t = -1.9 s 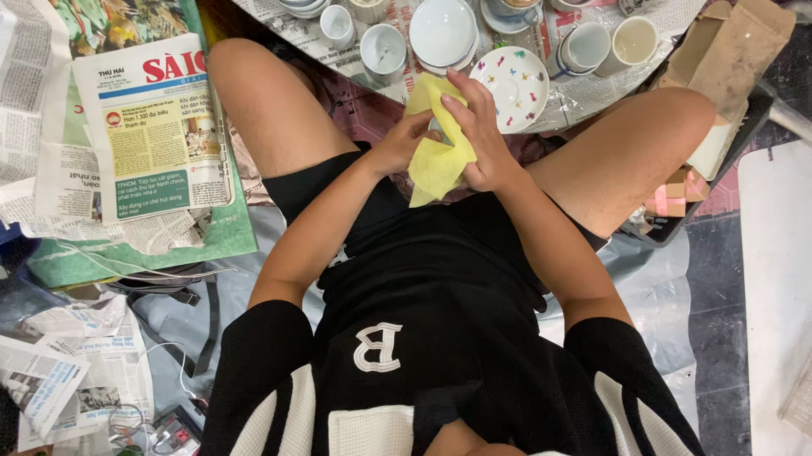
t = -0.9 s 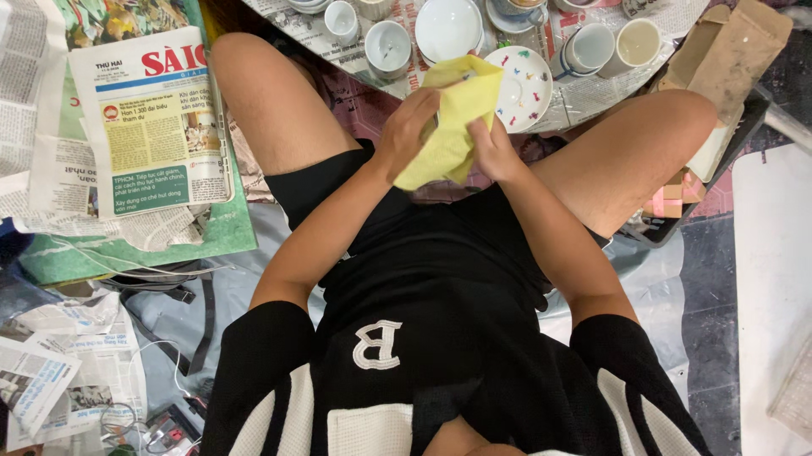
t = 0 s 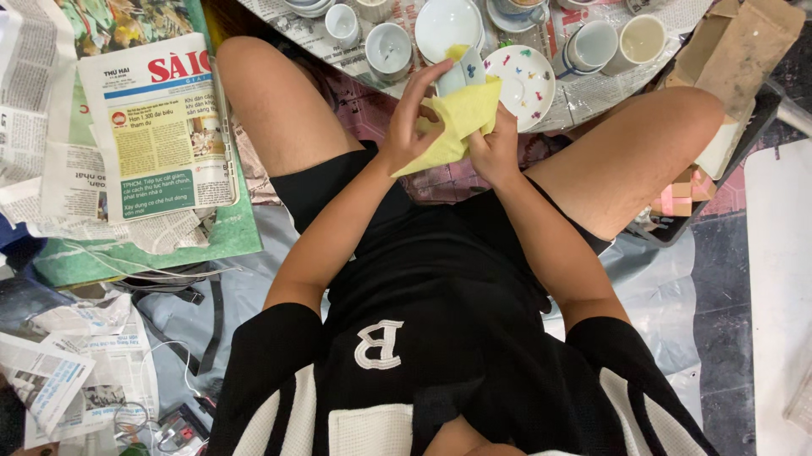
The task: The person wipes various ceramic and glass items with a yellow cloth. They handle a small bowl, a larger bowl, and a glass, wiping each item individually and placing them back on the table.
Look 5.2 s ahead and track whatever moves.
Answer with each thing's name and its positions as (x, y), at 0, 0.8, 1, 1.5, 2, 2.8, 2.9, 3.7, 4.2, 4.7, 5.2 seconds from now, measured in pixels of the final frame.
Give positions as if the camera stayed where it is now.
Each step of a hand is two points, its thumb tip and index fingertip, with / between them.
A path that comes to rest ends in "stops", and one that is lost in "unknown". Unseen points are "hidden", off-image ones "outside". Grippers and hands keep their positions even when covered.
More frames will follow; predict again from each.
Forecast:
yellow cloth: (457, 122) (454, 130) (457, 128) (456, 129) (456, 124) (501, 112) (495, 111) (447, 94) (436, 118) (433, 121) (441, 112)
small white floral bowl: (459, 76) (451, 85) (450, 87) (452, 91) (451, 88) (465, 99) (464, 94) (439, 123) hidden hidden hidden
left hand: (442, 119)/(446, 65) (435, 115)/(444, 84) (441, 124)/(435, 72) (435, 128)/(449, 64) (438, 98)/(449, 80) (458, 133)/(459, 71) (460, 135)/(463, 78) (431, 102)/(456, 99) (441, 106)/(462, 91) (454, 135)/(456, 97) (456, 134)/(444, 88)
right hand: (465, 115)/(461, 102) (466, 128)/(453, 115) (468, 131)/(455, 122) (467, 124)/(457, 118) (460, 130)/(454, 109) (543, 95)/(515, 81) (550, 95)/(519, 72) (472, 107)/(493, 55) (460, 138)/(467, 71) (462, 134)/(468, 71) (469, 114)/(470, 71)

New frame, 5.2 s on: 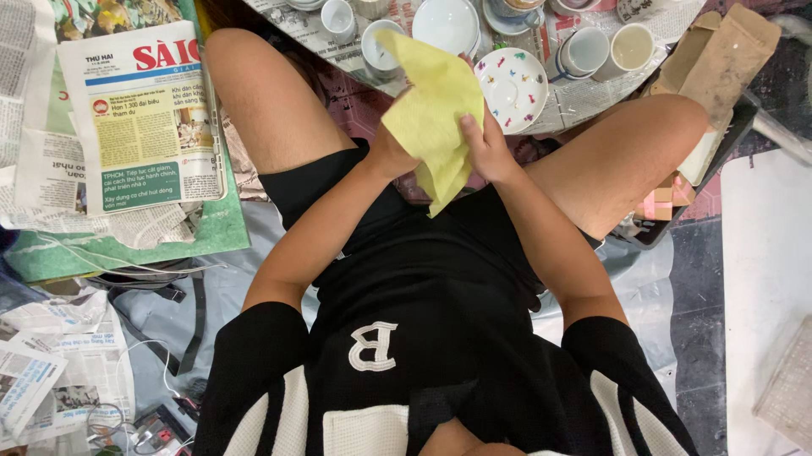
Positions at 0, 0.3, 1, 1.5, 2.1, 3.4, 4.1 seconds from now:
yellow cloth: (435, 111) (438, 114) (441, 108) (433, 108) (448, 119) (450, 120) (455, 119)
small white floral bowl: hidden hidden hidden hidden (460, 69) (450, 89) hidden
left hand: (450, 134)/(439, 87) (447, 125)/(443, 94) (436, 112)/(450, 96) (446, 112)/(442, 81) (437, 107)/(447, 72) (463, 131)/(447, 66) (454, 136)/(450, 100)
right hand: (463, 114)/(465, 71) (456, 115)/(450, 117) (441, 129)/(448, 113) (440, 130)/(449, 117) (479, 110)/(465, 120) (483, 111)/(464, 111) (499, 108)/(493, 72)

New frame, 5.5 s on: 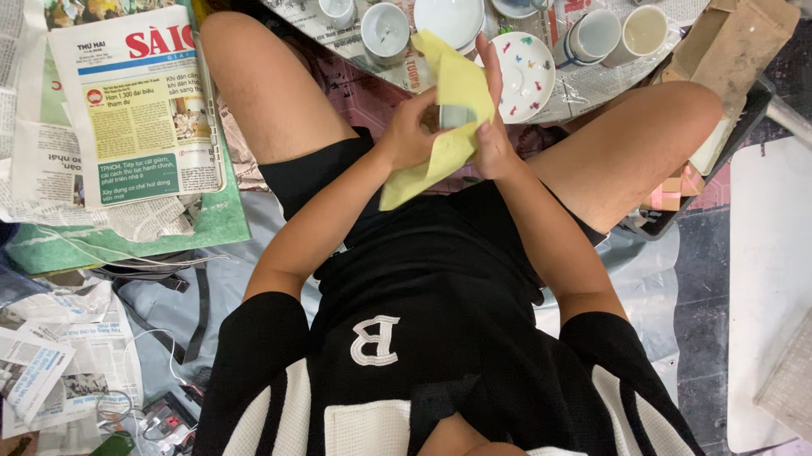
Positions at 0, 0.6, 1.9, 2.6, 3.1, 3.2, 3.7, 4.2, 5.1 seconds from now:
yellow cloth: (450, 127) (471, 115) (462, 140) (441, 93) (419, 119) (420, 126) (422, 127) (441, 117) (433, 112)
small white floral bowl: (454, 117) (459, 101) (480, 105) hidden hidden hidden hidden hidden hidden
left hand: (459, 131)/(459, 97) (458, 132)/(457, 69) (467, 145)/(484, 91) (461, 112)/(468, 70) (456, 123)/(475, 92) (455, 123)/(475, 93) (455, 125)/(473, 100) (454, 118)/(455, 89) (448, 120)/(456, 89)
right hand: (486, 120)/(481, 46) (504, 85)/(513, 42) (485, 105)/(468, 103) (460, 103)/(482, 54) (432, 151)/(445, 77) (441, 148)/(447, 78) (442, 137)/(453, 76) (470, 120)/(474, 57) (473, 130)/(480, 37)

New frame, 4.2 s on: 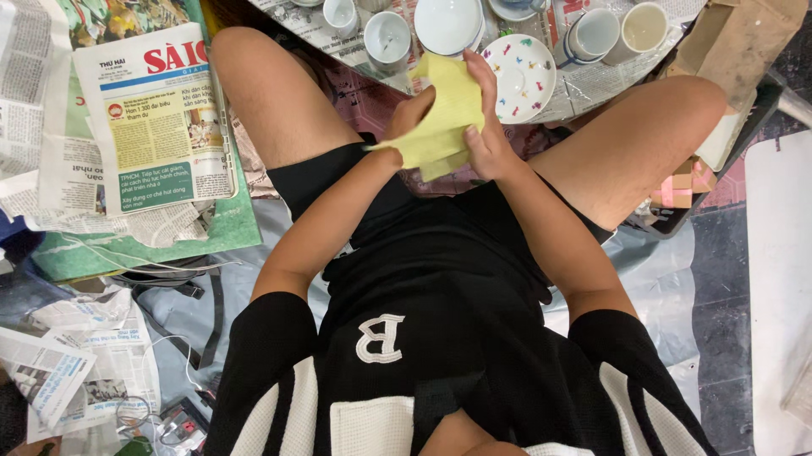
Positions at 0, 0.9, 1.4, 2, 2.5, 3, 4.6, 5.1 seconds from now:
yellow cloth: (440, 120) (432, 115) (437, 115) (432, 98) (453, 95) (470, 84) (436, 105) (447, 106)
small white floral bowl: hidden hidden hidden (449, 64) (430, 74) (370, 61) hidden outside
left hand: (455, 122)/(455, 93) (449, 123)/(456, 93) (455, 116)/(462, 97) (464, 112)/(439, 57) (446, 109)/(433, 58) (326, 89)/(365, 31) unknown
right hand: (469, 122)/(471, 61) (471, 131)/(476, 42) (457, 137)/(478, 56) (462, 105)/(463, 92) (467, 109)/(460, 93) (529, 99)/(524, 70) (512, 98)/(488, 99) (515, 103)/(485, 103)

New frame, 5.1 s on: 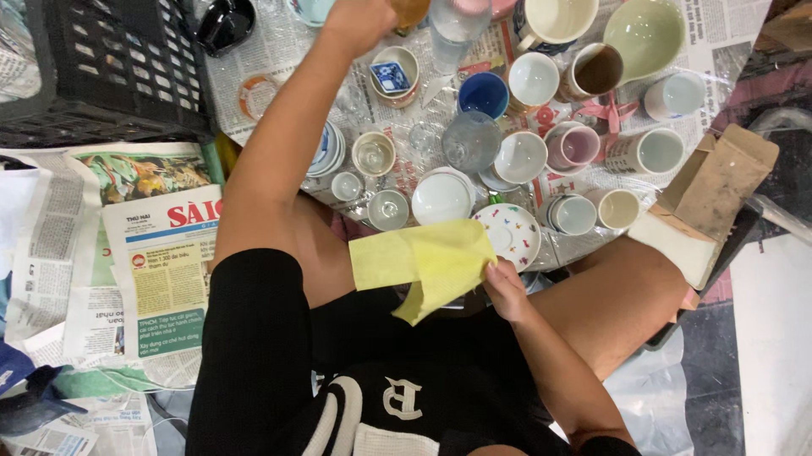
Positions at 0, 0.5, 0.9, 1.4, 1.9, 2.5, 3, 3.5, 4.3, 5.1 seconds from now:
yellow cloth: (429, 263) (418, 277) (415, 277) (415, 294) (420, 286) (418, 286) (424, 284) (425, 291) (458, 270) (395, 276)
amber brown bowl: (409, 11) (365, 151) (319, 296) (386, 304) (396, 290) (399, 292) (405, 307) (404, 291) (366, 275) (391, 255)
right hand: (490, 265)/(464, 260) (489, 262)/(463, 247) (477, 273)/(450, 253) (432, 300)/(421, 286) (442, 292)/(430, 274) (437, 290)/(426, 278) (442, 287)/(430, 273) (445, 296)/(433, 279) (490, 261)/(467, 253) (400, 308)/(388, 265)

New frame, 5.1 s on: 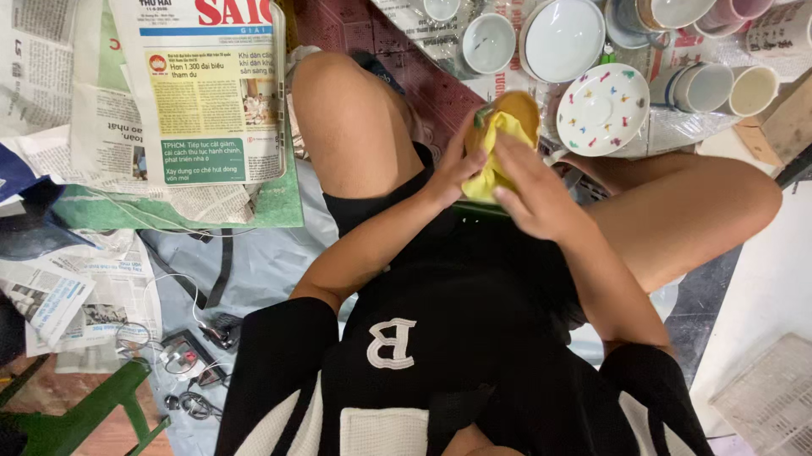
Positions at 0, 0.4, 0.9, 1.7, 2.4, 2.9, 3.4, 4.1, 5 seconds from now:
yellow cloth: (497, 155) (512, 150) (513, 170) (527, 168) (641, 134) (525, 162) (530, 133) (533, 124) (525, 124)
amber brown bowl: (505, 127) (499, 137) (511, 136) (510, 128) (523, 145) (521, 129) (511, 140) (509, 132) (503, 125)
left hand: (481, 159)/(496, 109) (471, 152)/(490, 107) (473, 145)/(506, 109) (459, 137)/(497, 102) (484, 136)/(518, 109) (498, 144)/(510, 96) (500, 137)/(518, 97) (495, 134)/(513, 90) (482, 128)/(495, 87)
right hand: (491, 193)/(493, 140) (488, 219)/(502, 156) (486, 232)/(492, 181) (528, 205)/(516, 185) (640, 149)/(661, 132) (507, 202)/(503, 184) (482, 205)/(500, 145) (482, 192)/(503, 132) (470, 192)/(489, 130)

